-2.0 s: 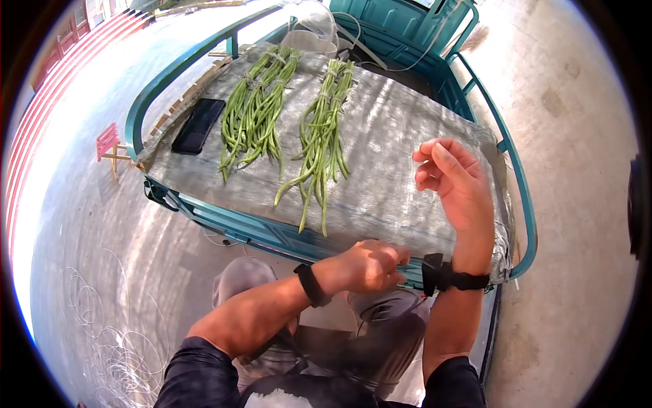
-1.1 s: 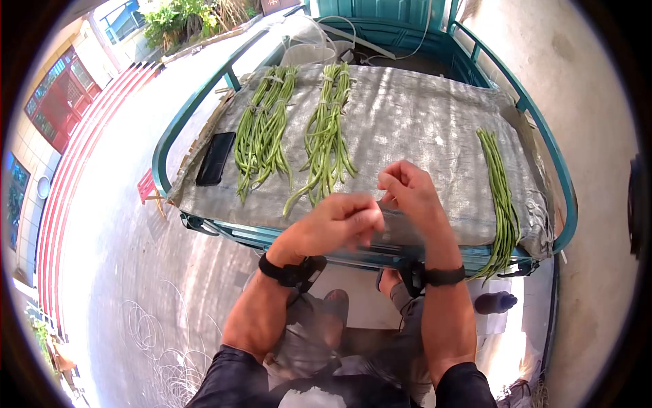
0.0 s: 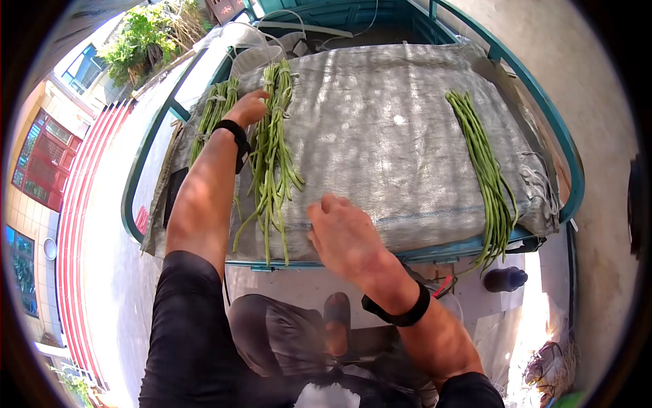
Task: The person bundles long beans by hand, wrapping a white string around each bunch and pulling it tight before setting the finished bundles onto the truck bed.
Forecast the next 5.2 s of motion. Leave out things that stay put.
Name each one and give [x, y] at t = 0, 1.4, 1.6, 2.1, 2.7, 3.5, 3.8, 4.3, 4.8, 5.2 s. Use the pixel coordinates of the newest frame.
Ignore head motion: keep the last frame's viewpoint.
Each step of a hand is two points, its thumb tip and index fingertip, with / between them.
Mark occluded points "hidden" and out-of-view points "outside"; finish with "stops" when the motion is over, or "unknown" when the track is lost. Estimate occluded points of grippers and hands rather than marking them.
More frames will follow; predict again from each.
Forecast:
thick bunch of long beans: [265, 143] [117, 206] [201, 270] [324, 223] [303, 234] [273, 229] stops
white string: hidden [87, 173] [170, 333] [311, 297] [303, 293] [269, 263] [276, 269] [278, 265] [266, 278] [261, 270]
white string: hidden [103, 46] [191, 77] [331, 172] [303, 180] [259, 169] [258, 171] [257, 174] [255, 172] [262, 175]
left hand: [255, 110]/[258, 110] [81, 148]/[109, 100] [152, 267]/[187, 186] [312, 248]/[341, 220] [281, 199]/[315, 204] [242, 186]/[268, 191] [243, 185]/[268, 192] [239, 186]/[266, 196] [237, 188]/[263, 193] [244, 186]/[271, 193]
right hand: [315, 233]/[320, 221] [320, 198]/[323, 194] [319, 190]/[304, 202] [344, 167]/[302, 177] [325, 187]/[298, 191] [290, 261]/[288, 251] [293, 250]/[295, 243] [296, 242]/[303, 237] [294, 268]/[283, 262] [283, 260]/[283, 255]

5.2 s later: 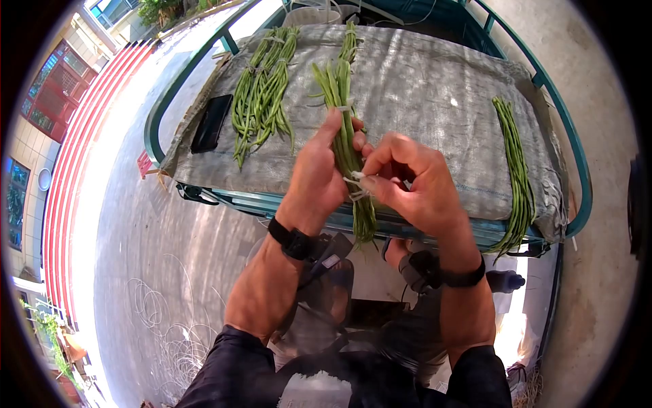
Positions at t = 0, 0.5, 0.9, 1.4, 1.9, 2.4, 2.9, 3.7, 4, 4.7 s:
thick bunch of long beans: [348, 161] [349, 162] [343, 158] [340, 159] [338, 154] [337, 154] [361, 143] [386, 167] [386, 170] [394, 172]
white string: [357, 185] [382, 181] [362, 190] [359, 186] [363, 189] [427, 139] [497, 111] [452, 160] [493, 149] [484, 136]
white string: [342, 108] [340, 106] [333, 99] [328, 100] [331, 95] [329, 96] [366, 116] [394, 139] [408, 134] [428, 131]
left hand: [329, 109]/[355, 124] [329, 109]/[356, 124] [317, 104]/[350, 116] [312, 105]/[345, 114] [313, 101]/[351, 113] [311, 101]/[348, 111] [353, 108]/[392, 124] [377, 136]/[414, 157] [380, 136]/[415, 159] [406, 155]/[414, 165]
right hand: [371, 184]/[375, 177] [415, 159]/[411, 158] [388, 190]/[383, 174] [374, 195]/[378, 179] [381, 153]/[386, 163] [476, 115]/[472, 118] [490, 115]/[492, 116] [411, 131]/[413, 135] [470, 112]/[461, 118] [497, 116]/[487, 112]

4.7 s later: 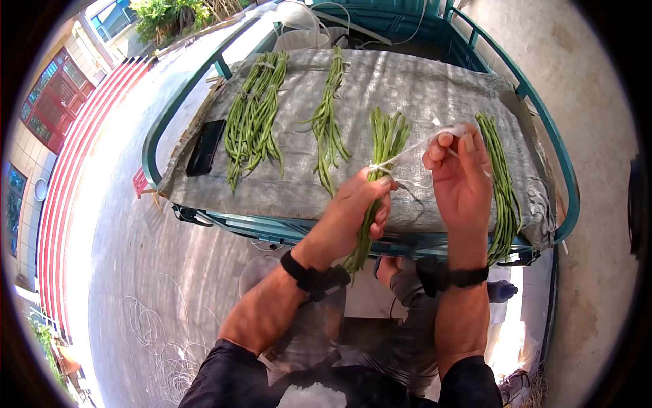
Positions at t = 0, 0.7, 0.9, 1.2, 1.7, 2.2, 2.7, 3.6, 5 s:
thick bunch of long beans: [374, 194] [365, 192] [359, 190] [362, 193] [378, 198] [399, 226] [351, 188] [355, 191] [379, 189]
white string: [456, 155] [424, 178] [432, 172] [414, 187] [446, 170] [470, 172] [451, 171] [545, 111] hidden
white string: [402, 154] [371, 156] [366, 155] [368, 158] [393, 165] [402, 218] [368, 156] [551, 108] hidden
left hand: [384, 178]/[393, 187] [348, 156]/[383, 190] [345, 156]/[378, 189] [352, 162]/[379, 194] [370, 166]/[387, 211] [401, 189]/[394, 244] [338, 152]/[366, 181] [341, 151]/[370, 180] [380, 176]/[400, 192]
right hand: [468, 134]/[458, 132] [387, 168]/[386, 167] [396, 159]/[392, 163] [405, 153]/[403, 154] [414, 153]/[418, 157] [442, 161]/[443, 166] [460, 151]/[459, 154] [583, 75]/[585, 78] [437, 177]/[416, 184]

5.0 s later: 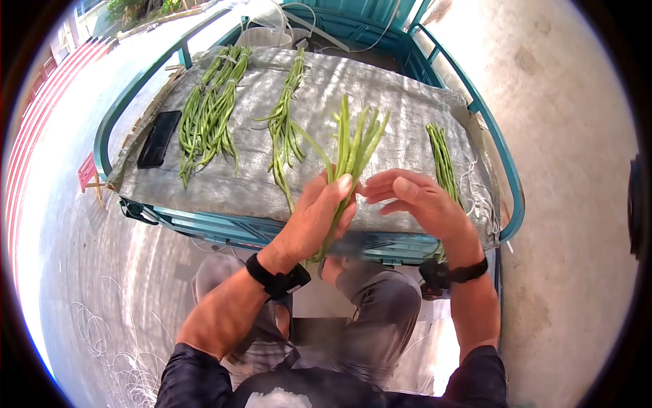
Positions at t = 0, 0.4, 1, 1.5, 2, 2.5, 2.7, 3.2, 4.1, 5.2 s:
thick bunch of long beans: [341, 189] [359, 209] [409, 185] [400, 186] [395, 195] [398, 187] [400, 186] [400, 185] [394, 188] [394, 188]
left hand: [345, 176]/[360, 192] [376, 212]/[376, 234] [397, 251]/[393, 245] [378, 278]/[364, 262] [376, 279]/[366, 258] [391, 284]/[394, 250] [392, 277]/[389, 261] [349, 260]/[350, 260] [359, 199]/[352, 196] [310, 151]/[307, 160]
right hand: [397, 179]/[374, 186] [381, 177]/[363, 194] [430, 106]/[429, 115] [399, 117]/[408, 126] [409, 144]/[413, 141] [393, 212]/[397, 213] [397, 217]/[401, 211] [399, 231]/[400, 211] [399, 230]/[398, 209] [278, 102]/[298, 100]

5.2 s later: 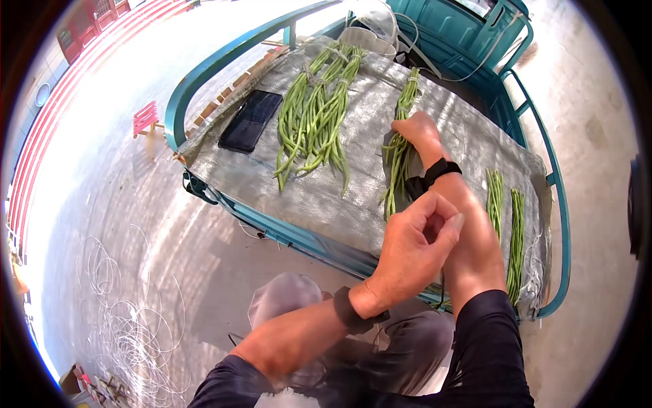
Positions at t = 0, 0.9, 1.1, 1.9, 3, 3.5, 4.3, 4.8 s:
thin bunch of long beans: [400, 143] [485, 179] [439, 234] [396, 226] [412, 251] [411, 247] [411, 252] [412, 254]
white string: hidden [459, 158] [425, 210] [398, 263] [414, 286] [413, 284] [425, 291] [445, 282]
white string: hidden [391, 151] [387, 143] [394, 146] [430, 173] [424, 172] [430, 182] [425, 180]
left hand: [458, 219]/[451, 225] [397, 150]/[416, 164] [382, 151]/[416, 158] [396, 148]/[418, 157] [430, 175]/[447, 190] [428, 174]/[442, 188] [436, 186]/[443, 199] [434, 186]/[440, 198]
right hand: [393, 124]/[410, 126] [496, 194]/[489, 186] [445, 270]/[458, 250] [422, 285]/[432, 275] [447, 266]/[448, 270] [429, 268]/[442, 259] [453, 273]/[454, 271] [501, 265]/[491, 266]

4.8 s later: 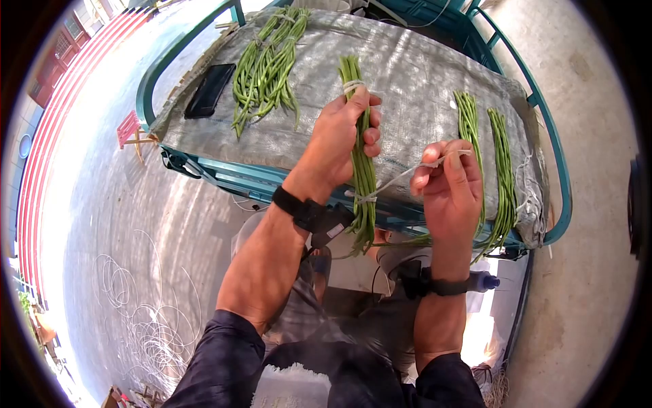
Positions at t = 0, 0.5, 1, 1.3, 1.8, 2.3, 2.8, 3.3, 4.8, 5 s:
thin bunch of long beans: [363, 163] [360, 160] [374, 138] [394, 154] [409, 165] [420, 175] [412, 162] [412, 168] [418, 176] [413, 167]
white string: [397, 178] [405, 230] [476, 206] [448, 175] [468, 172] [489, 188] [481, 193] [487, 179] [426, 206] [429, 206]
white string: [354, 87] [341, 83] [382, 91] [411, 115] [431, 141] [441, 148] [438, 140] [443, 143] [461, 163] [461, 167]
left hand: [362, 87]/[379, 103] [351, 83]/[366, 96] [389, 99]/[398, 109] [406, 118]/[419, 148] [416, 124]/[437, 167] [439, 139]/[441, 162] [408, 124]/[432, 158] [412, 126]/[435, 165] [424, 188]/[409, 178] [418, 179]/[408, 181]
right hand: [459, 151]/[447, 155] [492, 256]/[484, 239] [528, 174]/[524, 176] [494, 167]/[486, 153] [440, 163]/[445, 156] [460, 163]/[460, 165] [452, 164]/[455, 168] [465, 155]/[463, 154] [512, 165]/[504, 169] [518, 171]/[510, 173]

